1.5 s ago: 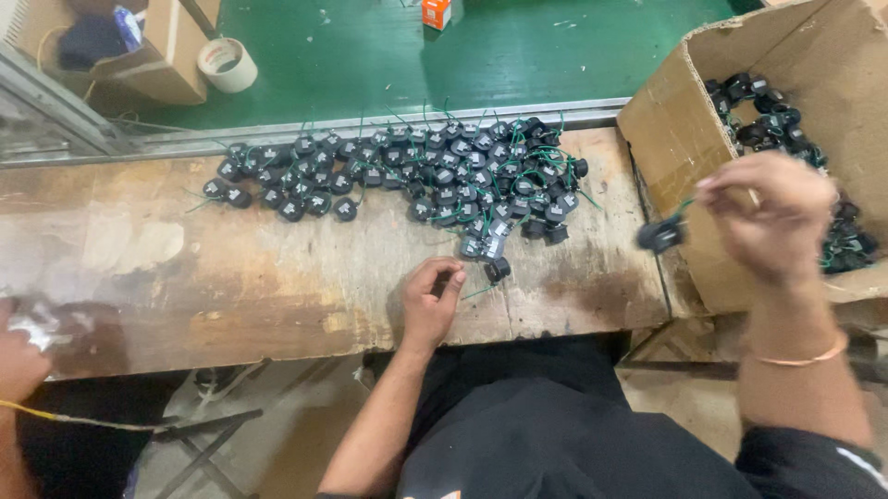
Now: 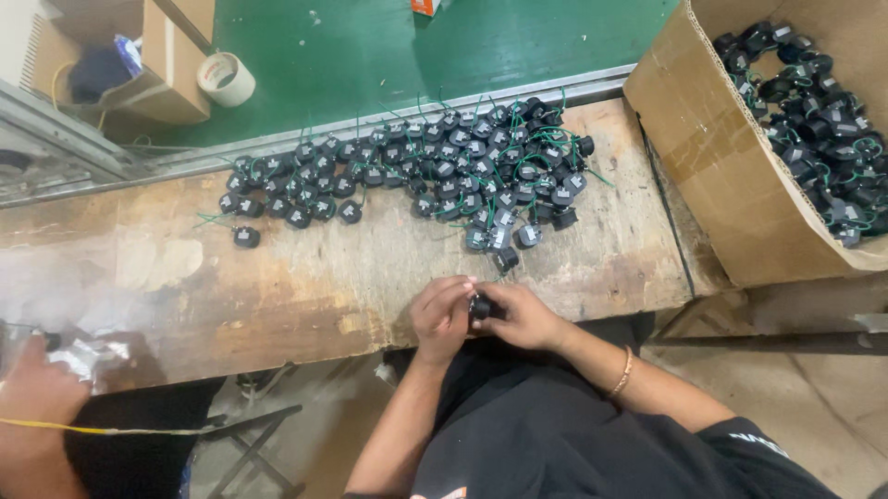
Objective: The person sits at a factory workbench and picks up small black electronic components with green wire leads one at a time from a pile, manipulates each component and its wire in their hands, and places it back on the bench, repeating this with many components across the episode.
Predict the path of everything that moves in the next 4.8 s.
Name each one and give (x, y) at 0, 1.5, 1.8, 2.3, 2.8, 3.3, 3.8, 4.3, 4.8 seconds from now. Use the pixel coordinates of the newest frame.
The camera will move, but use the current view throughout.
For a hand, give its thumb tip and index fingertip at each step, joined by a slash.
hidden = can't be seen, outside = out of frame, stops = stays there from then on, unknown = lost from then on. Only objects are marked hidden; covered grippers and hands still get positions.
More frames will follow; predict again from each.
bunch of black components with green wires: (481, 306) (477, 314) (476, 315) (475, 319) (481, 317) (483, 308) (478, 318) (478, 327) (474, 319)
black component with green wire: hidden hidden hidden hidden (403, 291) (411, 305) (467, 320) (461, 330) (473, 319)
left hand: (467, 287)/(468, 284) (282, 149)/(240, 125) (331, 198)/(293, 163) (404, 230)/(379, 211) (392, 293)/(391, 276) (415, 301)/(410, 296) (460, 304)/(464, 296) (444, 319)/(431, 318) (352, 288)/(330, 269)
right hand: (482, 324)/(469, 289) (462, 325)/(451, 297) (464, 320)/(453, 308) (460, 326)/(455, 315) (463, 330)/(459, 318) (464, 326)/(455, 300) (464, 339)/(458, 306) (461, 341)/(458, 322) (467, 331)/(451, 308)

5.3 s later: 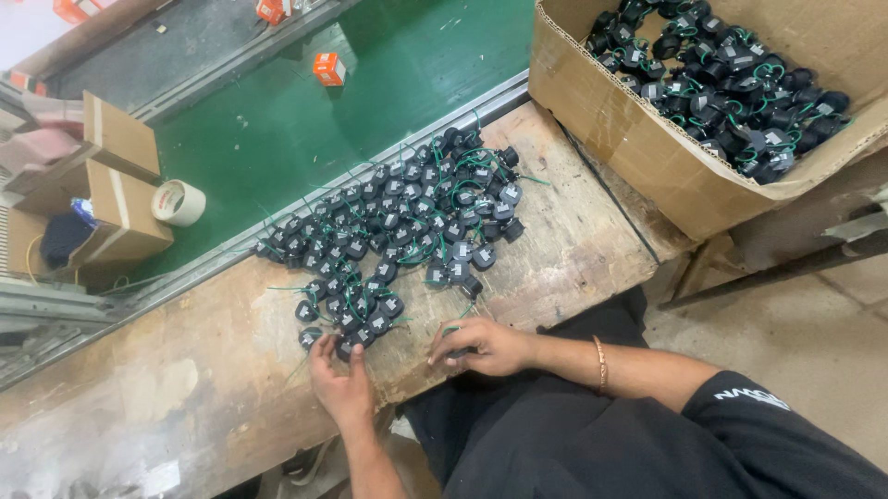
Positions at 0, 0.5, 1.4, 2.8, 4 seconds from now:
black component with green wire: (344, 348) (402, 370) (449, 368) (474, 343) (474, 363)
black component with green wire: (364, 337) (364, 337) (364, 337) (354, 351) (450, 369)
left hand: (356, 347)/(324, 338) (395, 367)/(383, 359) (452, 361)/(436, 363) (346, 351)/(308, 356) (408, 365)/(399, 364)
right hand: (453, 364)/(435, 362) (452, 382)/(431, 350) (451, 387)/(444, 364) (454, 373)/(454, 351) (457, 385)/(442, 364)

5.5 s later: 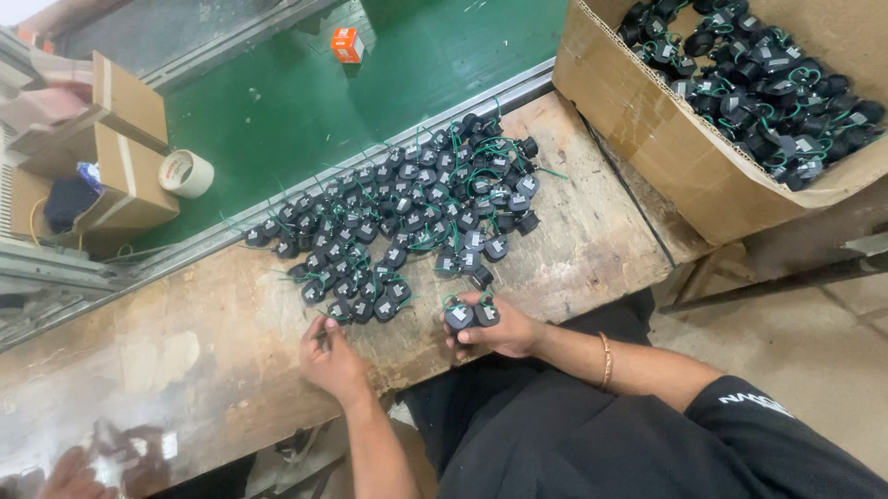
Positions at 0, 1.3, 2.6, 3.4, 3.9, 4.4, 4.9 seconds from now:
black component with green wire: (325, 337) (448, 333) (457, 327) hidden hidden hidden hidden
black component with green wire: (361, 310) (361, 310) (370, 328) (448, 340) (452, 331) (453, 340) hidden
left hand: (331, 323)/(320, 316) (438, 344)/(429, 336) (376, 330)/(356, 320) (427, 335)/(419, 331) (429, 340)/(425, 331) (389, 333)/(382, 334) (397, 320)/(380, 309)
right hand: (465, 340)/(449, 318) (459, 343)/(444, 313) (473, 326)/(454, 295) (469, 330)/(450, 291) (467, 333)/(452, 290) (468, 339)/(451, 301) (460, 346)/(437, 305)

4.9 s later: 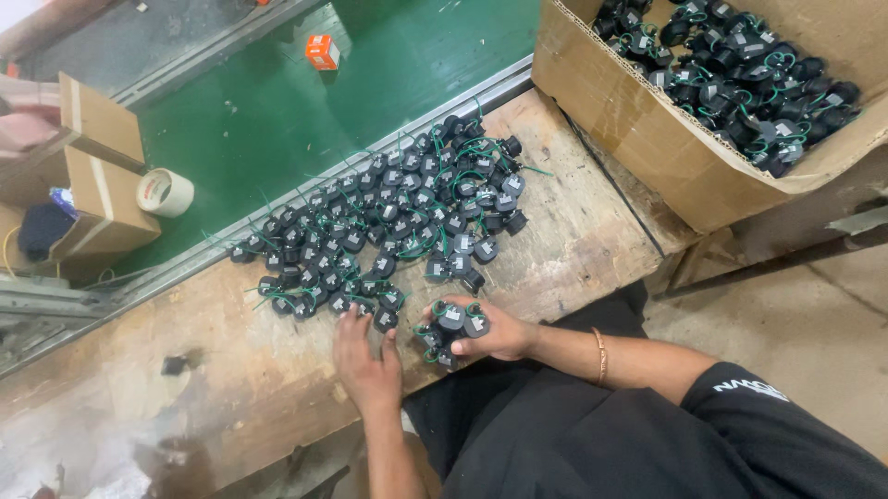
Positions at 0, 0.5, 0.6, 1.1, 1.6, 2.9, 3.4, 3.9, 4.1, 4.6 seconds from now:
bunch of black components with green wires: (452, 330) (451, 323) (451, 322) (451, 319) (450, 323) (458, 318) (605, 219) (709, 43) hidden hidden
black component with green wire: (386, 320) (380, 339) (379, 339) (388, 357) (423, 335) hidden hidden hidden hidden hidden
bunch of black components with green wires: hidden hidden hidden hidden hidden (362, 308) (362, 308) (362, 308) (367, 317) (364, 332)
left hand: (390, 329)/(372, 319) (386, 339)/(376, 330) (386, 338)/(379, 331) (379, 350)/(381, 346) (430, 323)/(421, 305) (367, 324)/(349, 318) (379, 316)/(345, 308) (397, 314)/(357, 296) (387, 315)/(362, 305) (387, 319)/(371, 320)
right hand: (455, 351)/(430, 311) (456, 340)/(433, 303) (456, 339)/(433, 302) (455, 338)/(428, 296) (456, 345)/(428, 306) (469, 338)/(439, 286) (600, 249)/(601, 175) (778, 3)/(738, 12) (690, 86)/(695, 41) (446, 367)/(433, 363)

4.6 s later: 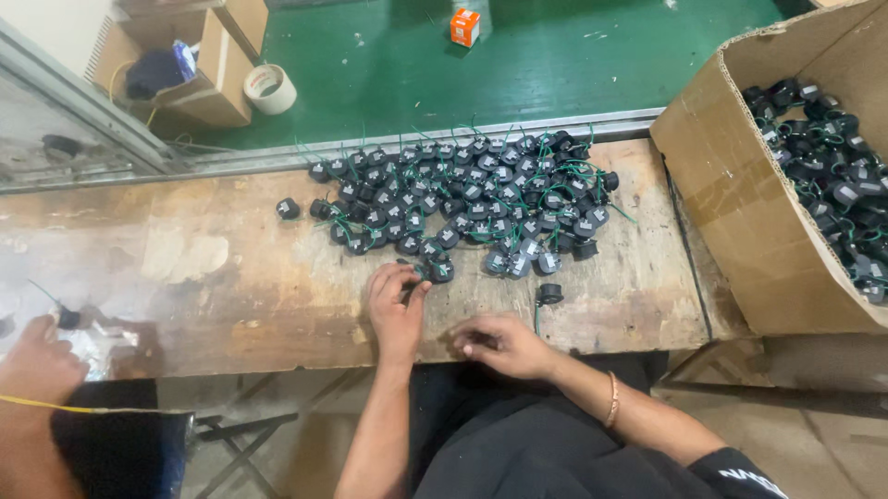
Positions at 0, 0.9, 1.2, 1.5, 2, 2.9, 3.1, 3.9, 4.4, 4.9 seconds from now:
bunch of black components with green wires: (409, 288) (482, 322) (480, 327) (477, 341) (485, 327) (482, 331) (487, 321) (483, 324) (483, 336) (503, 319)
black component with green wire: hidden (425, 277) (425, 277) (425, 277) (410, 293) (471, 332) (488, 323) hidden hidden hidden
black component with green wire: hidden (456, 239) (456, 239) (456, 239) (456, 239) (456, 239) (456, 239) (495, 311) (500, 321) (548, 307)
black component with green wire: (440, 270) (440, 270) (440, 270) (440, 270) (440, 270) (440, 270) (440, 270) (440, 270) (440, 270) (410, 295)
left hand: (430, 286)/(416, 281) (467, 305)/(471, 299) (475, 335)/(468, 325) (445, 316)/(432, 308) (426, 287)/(419, 280) (456, 317)/(440, 309) (426, 294)/(426, 272) (459, 309)/(454, 300) (453, 323)/(440, 315) (387, 292)/(390, 277)
right hand: (470, 352)/(459, 343) (470, 343)/(459, 309) (465, 348)/(461, 331) (466, 358)/(463, 338) (473, 338)/(463, 312) (469, 346)/(469, 317) (471, 339)/(469, 307) (466, 346)/(466, 302) (465, 361)/(475, 333) (471, 340)/(471, 312)

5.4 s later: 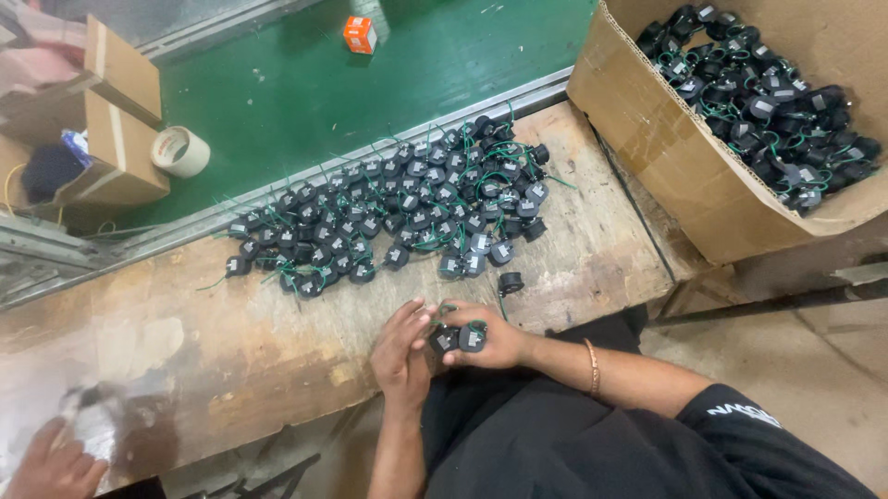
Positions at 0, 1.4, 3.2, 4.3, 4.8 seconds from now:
bunch of black components with green wires: (462, 337) (698, 140) hidden hidden hidden
left hand: (424, 329)/(428, 318) (369, 307)/(352, 297) (370, 303)/(361, 297) stops
right hand: (445, 365)/(435, 327) (666, 168)/(672, 138) unknown

